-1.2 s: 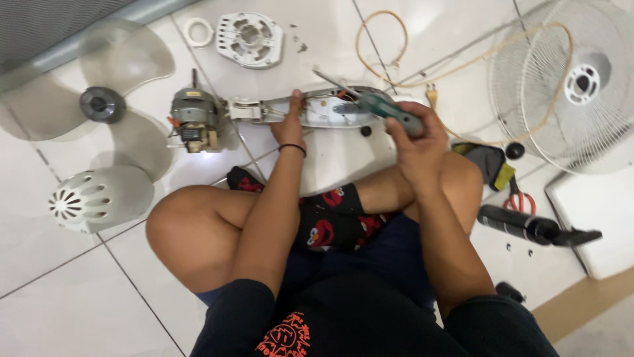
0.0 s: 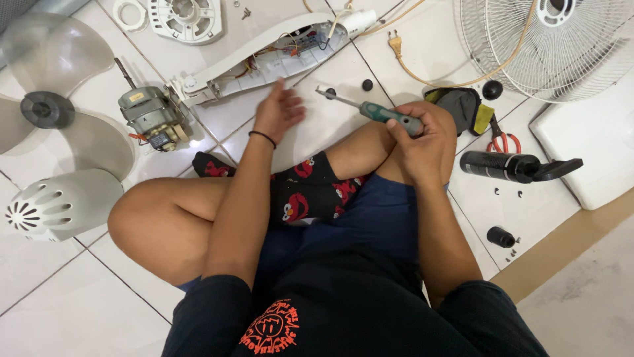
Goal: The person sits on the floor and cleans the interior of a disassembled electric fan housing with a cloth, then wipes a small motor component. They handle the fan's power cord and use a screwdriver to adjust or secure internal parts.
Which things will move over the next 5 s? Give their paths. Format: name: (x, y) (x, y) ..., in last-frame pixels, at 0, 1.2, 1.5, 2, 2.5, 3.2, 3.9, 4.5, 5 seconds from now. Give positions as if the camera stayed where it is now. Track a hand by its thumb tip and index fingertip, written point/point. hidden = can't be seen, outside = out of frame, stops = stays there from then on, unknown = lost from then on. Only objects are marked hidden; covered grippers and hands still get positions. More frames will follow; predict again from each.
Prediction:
green and gray screwdriver: (374, 111) (376, 117) (373, 122) (375, 115) (376, 114) (376, 115) (374, 119) (385, 89) (371, 76)
left hand: (274, 75)/(292, 88) (315, 104)/(317, 93) (317, 108)/(316, 95) (306, 95)/(304, 74) (308, 94)/(307, 76) (309, 91)/(304, 72) (313, 93)/(309, 76) (249, 68)/(256, 77) (220, 63)/(223, 60)
right hand: (390, 120)/(397, 108) (392, 128)/(399, 115) (388, 135)/(393, 118) (392, 129)/(402, 115) (394, 130)/(404, 115) (393, 130)/(403, 115) (399, 120)/(395, 122) (402, 95)/(405, 90) (381, 87)/(390, 78)

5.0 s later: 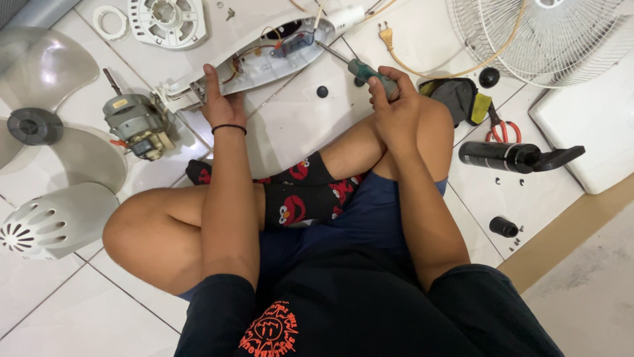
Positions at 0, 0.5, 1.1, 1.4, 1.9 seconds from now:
green and gray screwdriver: (360, 69) (351, 70) (344, 62) (337, 57) (332, 43)
right hand: (371, 81)/(379, 70) (357, 84)/(370, 71) (346, 75)/(359, 60) (344, 75)/(346, 56) (341, 56)/(345, 31)

